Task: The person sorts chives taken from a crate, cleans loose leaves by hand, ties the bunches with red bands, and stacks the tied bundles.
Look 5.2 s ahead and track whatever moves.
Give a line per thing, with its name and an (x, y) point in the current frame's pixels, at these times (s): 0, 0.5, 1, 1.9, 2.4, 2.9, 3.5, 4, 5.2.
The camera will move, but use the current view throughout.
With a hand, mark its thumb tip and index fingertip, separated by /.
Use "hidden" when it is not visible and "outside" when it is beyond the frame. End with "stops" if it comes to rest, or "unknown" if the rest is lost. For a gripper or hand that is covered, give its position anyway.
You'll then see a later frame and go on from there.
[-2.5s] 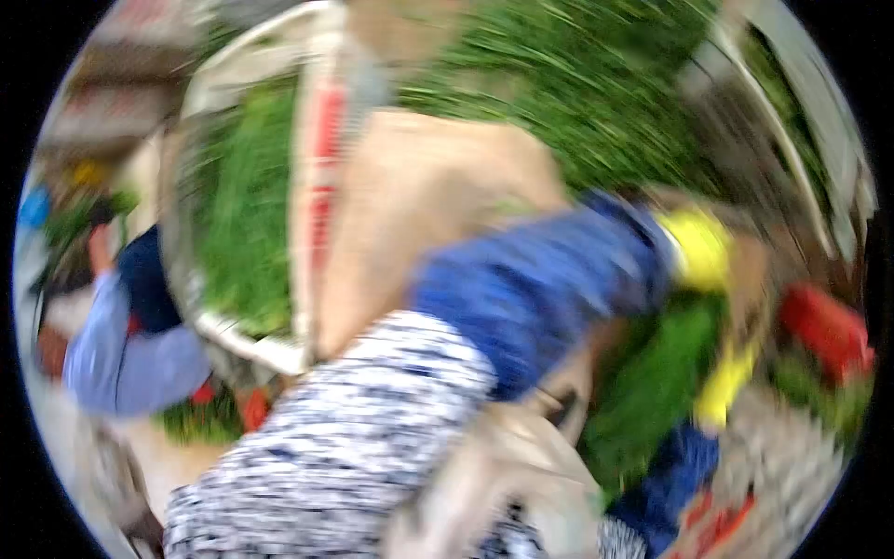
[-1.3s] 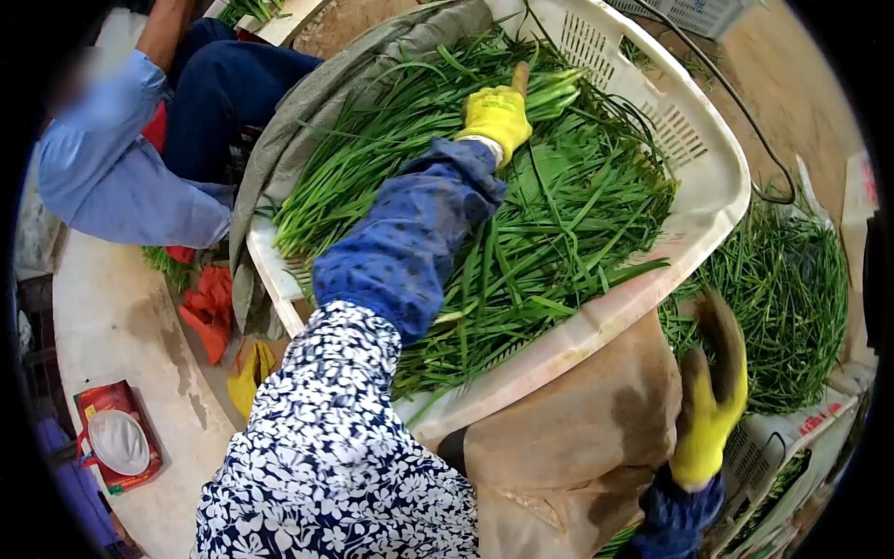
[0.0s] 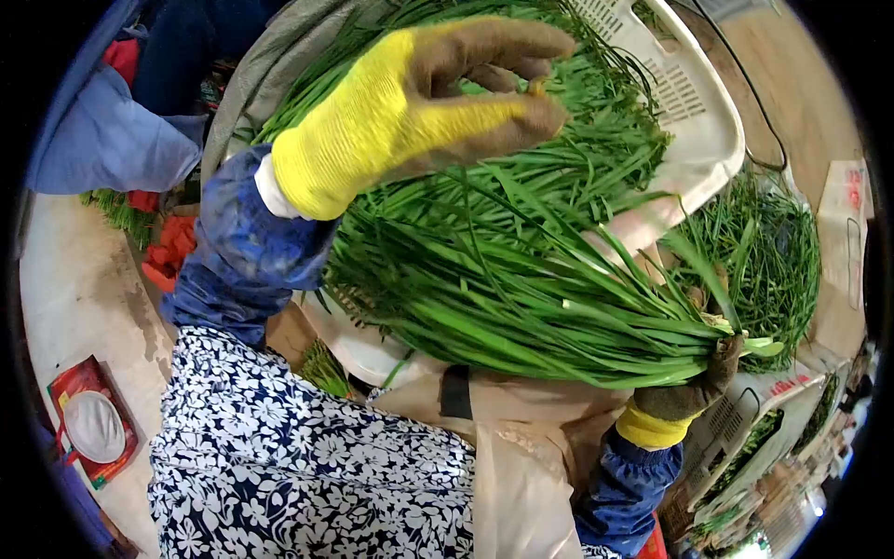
bunch of green chives: (538, 307) (548, 405) (604, 333) (829, 276) (735, 261) (744, 299) (772, 365) (613, 322) (568, 322)
left hand: (537, 125)/(561, 58) (560, 422)/(588, 388) (549, 366)/(582, 357) unknown
right hand: (740, 347)/(722, 276) (734, 402)/(707, 339) (792, 385)/(784, 323) (731, 281)/(765, 264) (699, 323)/(702, 320) (722, 371)/(743, 358) (760, 389)/(753, 340) (750, 315)/(746, 291) (733, 243)/(722, 232)

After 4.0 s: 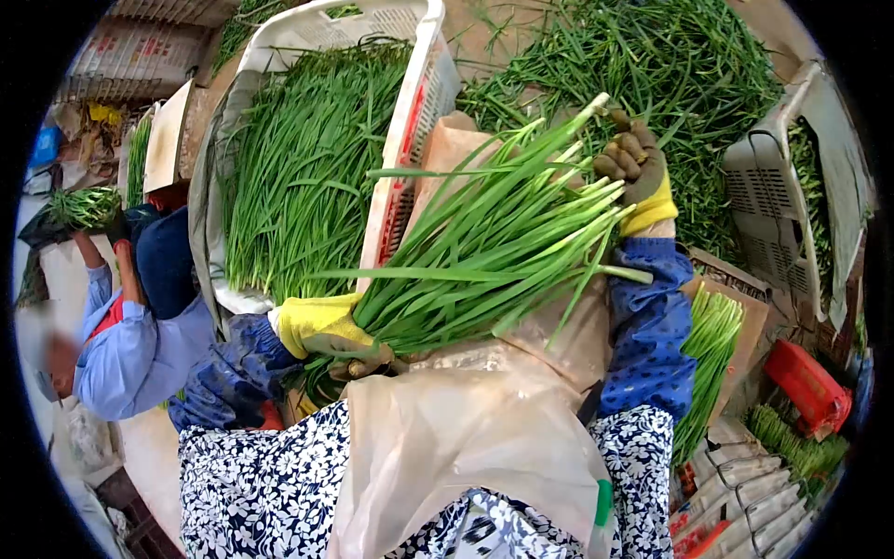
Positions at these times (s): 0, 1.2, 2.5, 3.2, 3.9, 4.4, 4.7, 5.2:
bunch of green chives: (468, 259) (473, 282) (453, 249) (456, 266) (448, 268) (478, 249) (471, 242) (468, 240)
left hand: (392, 361)/(402, 352) (374, 356)/(390, 357) (375, 323)/(371, 338) (387, 338)/(377, 351) (385, 320)/(391, 290) (366, 285)/(405, 225) (374, 295)/(408, 233) (385, 286)/(407, 228)
right hand: (641, 120)/(614, 110) (538, 104)/(536, 105) (696, 109)/(681, 101) (575, 190)/(578, 176) (585, 229)/(588, 220) (652, 167)/(636, 156) (680, 170)/(693, 148) (562, 187)/(585, 150)

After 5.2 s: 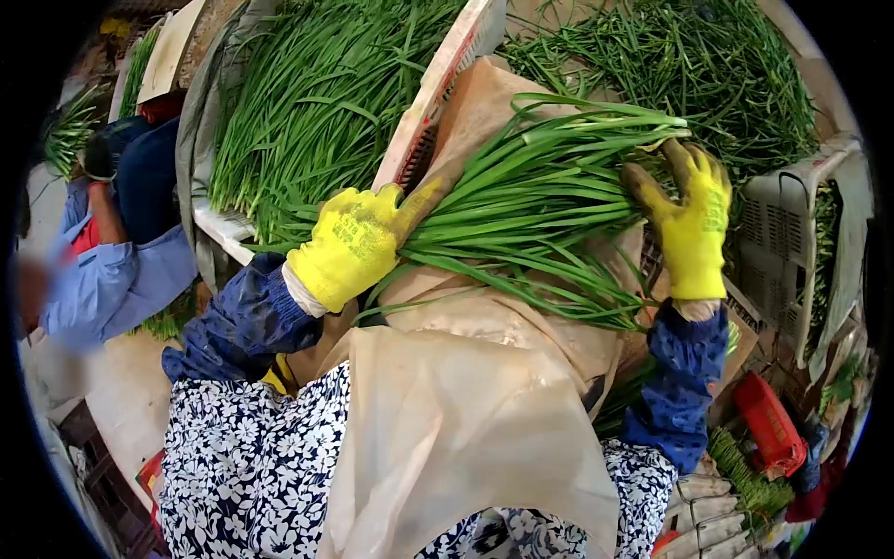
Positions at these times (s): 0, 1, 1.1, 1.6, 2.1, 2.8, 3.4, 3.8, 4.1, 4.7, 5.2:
bunch of green chives: (510, 203) (526, 202) (522, 202) (528, 208) (503, 211) (540, 203) (513, 188) (509, 190) (500, 205) (516, 180) (510, 176)
left hand: (398, 235)/(442, 174) (412, 247)/(440, 169) (404, 249)/(429, 175) (415, 251)/(436, 175) (418, 248)/(433, 170) (405, 248)/(442, 165) (406, 247)/(422, 167) (416, 246)/(429, 165) (400, 245)/(428, 167) (406, 244)/(408, 174) (392, 246)/(402, 172)
right hand: (631, 176)/(664, 146) (729, 160)/(743, 158) (728, 156)/(753, 147) (741, 150)/(751, 135) (604, 172)/(602, 149) (771, 167)/(783, 164) (656, 174)/(655, 170) (678, 158)/(688, 140) (623, 173)/(622, 160) (726, 174)/(739, 184) (660, 165)/(667, 163)

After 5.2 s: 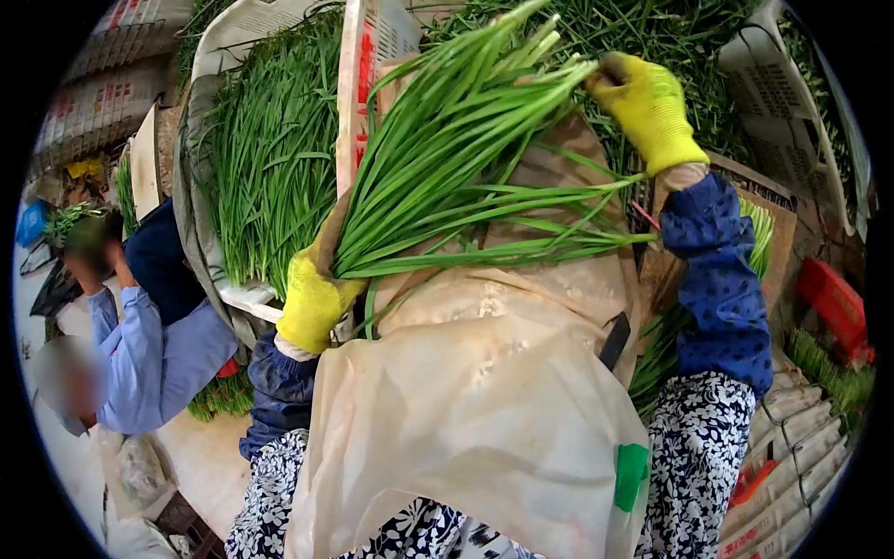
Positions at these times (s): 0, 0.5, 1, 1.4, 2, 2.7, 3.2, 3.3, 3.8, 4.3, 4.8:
bunch of green chives: (447, 154) (410, 163) (381, 117) (569, 51) (727, 72) (417, 204) (360, 163) (383, 212) (428, 142) (381, 174) (307, 244)
single chive stalk: hidden hidden hidden hidden hidden hidden hidden hidden (595, 93) outside hidden
left hand: (368, 262)/(348, 195) (297, 247)/(293, 175) (238, 167)/(253, 68) (440, 154)/(463, 23) (252, 106)/outside (317, 152)/(340, 101) (324, 138)/(339, 100) (315, 140)/(337, 93) (304, 104)/(334, 60) (296, 141)/(327, 94) (228, 195)/(270, 93)
right hand: (595, 72)/(605, 67) (571, 87)/(554, 64) (533, 277)/(465, 271) (694, 37)/outside (696, 130)/(683, 85) (461, 275)/(456, 172) (384, 274)/(330, 178) (381, 242)/(329, 137) (590, 112)/(620, 99) (563, 3)/(567, 8) (329, 89)/(361, 37)

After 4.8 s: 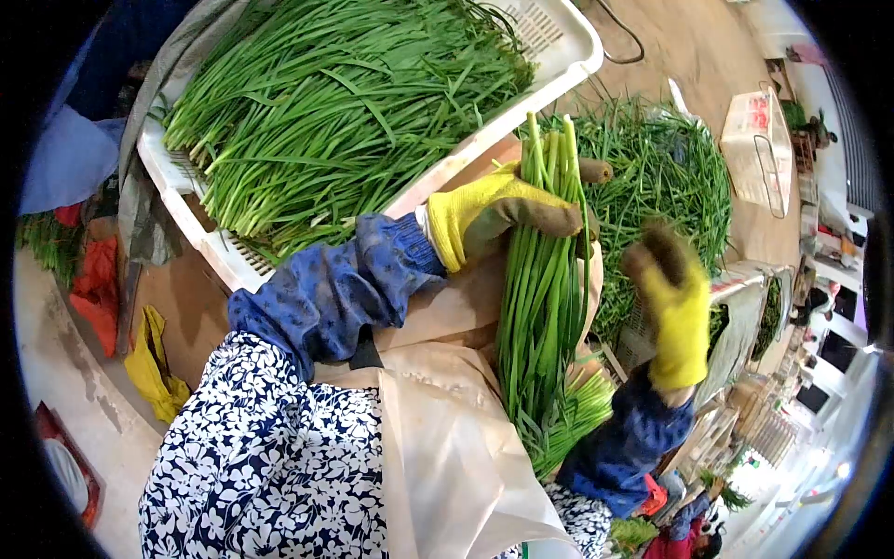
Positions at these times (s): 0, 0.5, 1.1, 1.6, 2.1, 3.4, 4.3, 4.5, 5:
bunch of green chives: (542, 286) (537, 281) (540, 295) (551, 302) (564, 293) (606, 330) (680, 238) (665, 224) (639, 183)
single chive stalk: hidden hidden hidden hidden hidden (551, 292) (719, 227) (688, 194) hidden
left hand: (589, 226)/(602, 172) (575, 190)/(609, 167) (568, 216)/(588, 169) (586, 225)/(608, 191) (590, 222)/(606, 211) (565, 423)/(574, 422) (713, 199)/(719, 164) (709, 209)/(711, 134) (684, 298)/(709, 292)
right hand: (637, 245)/(644, 222) (636, 198)/(624, 157) (586, 254)/(587, 243) (612, 211)/(616, 201) (572, 170)/(563, 113) (626, 426)/(639, 405) (686, 277)/(703, 263) (652, 237)/(668, 219) (603, 320)/(620, 298)

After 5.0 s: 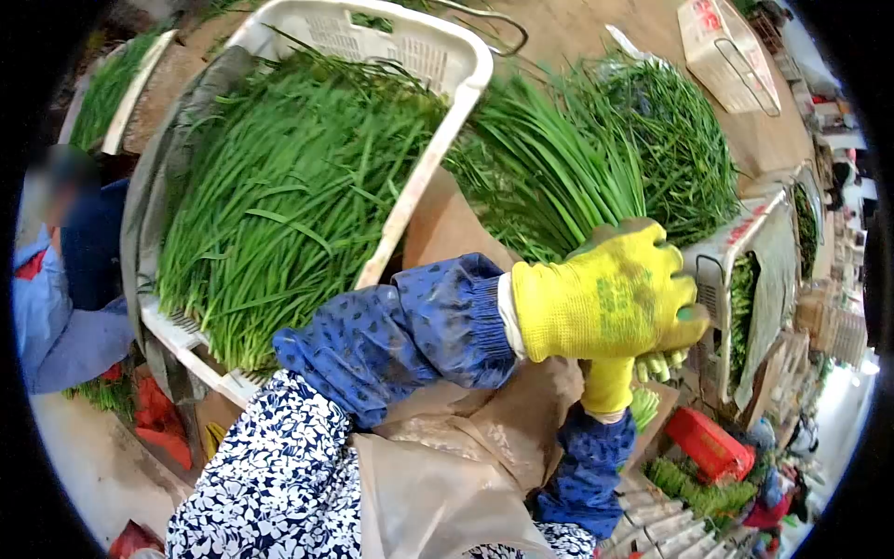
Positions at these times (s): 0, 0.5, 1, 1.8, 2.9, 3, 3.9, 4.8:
bunch of green chives: (580, 189) (636, 253) (735, 453) (634, 435) (626, 421) (624, 423) (612, 440) (612, 447)
bunch of trimmed green chives: (640, 412) (640, 412) (640, 412) (640, 412) (640, 412) (640, 412) (624, 461) (634, 465)
left hand: (649, 340)/(685, 320) (675, 431)/(727, 421) (706, 495)/(725, 471) (701, 428)/(717, 410) (718, 222)/(730, 200) unknown
right hand: (599, 344)/(613, 313) (569, 369)/(593, 345) (725, 448)/(764, 446) (619, 445)/(633, 430) (612, 433)/(632, 420) unknown

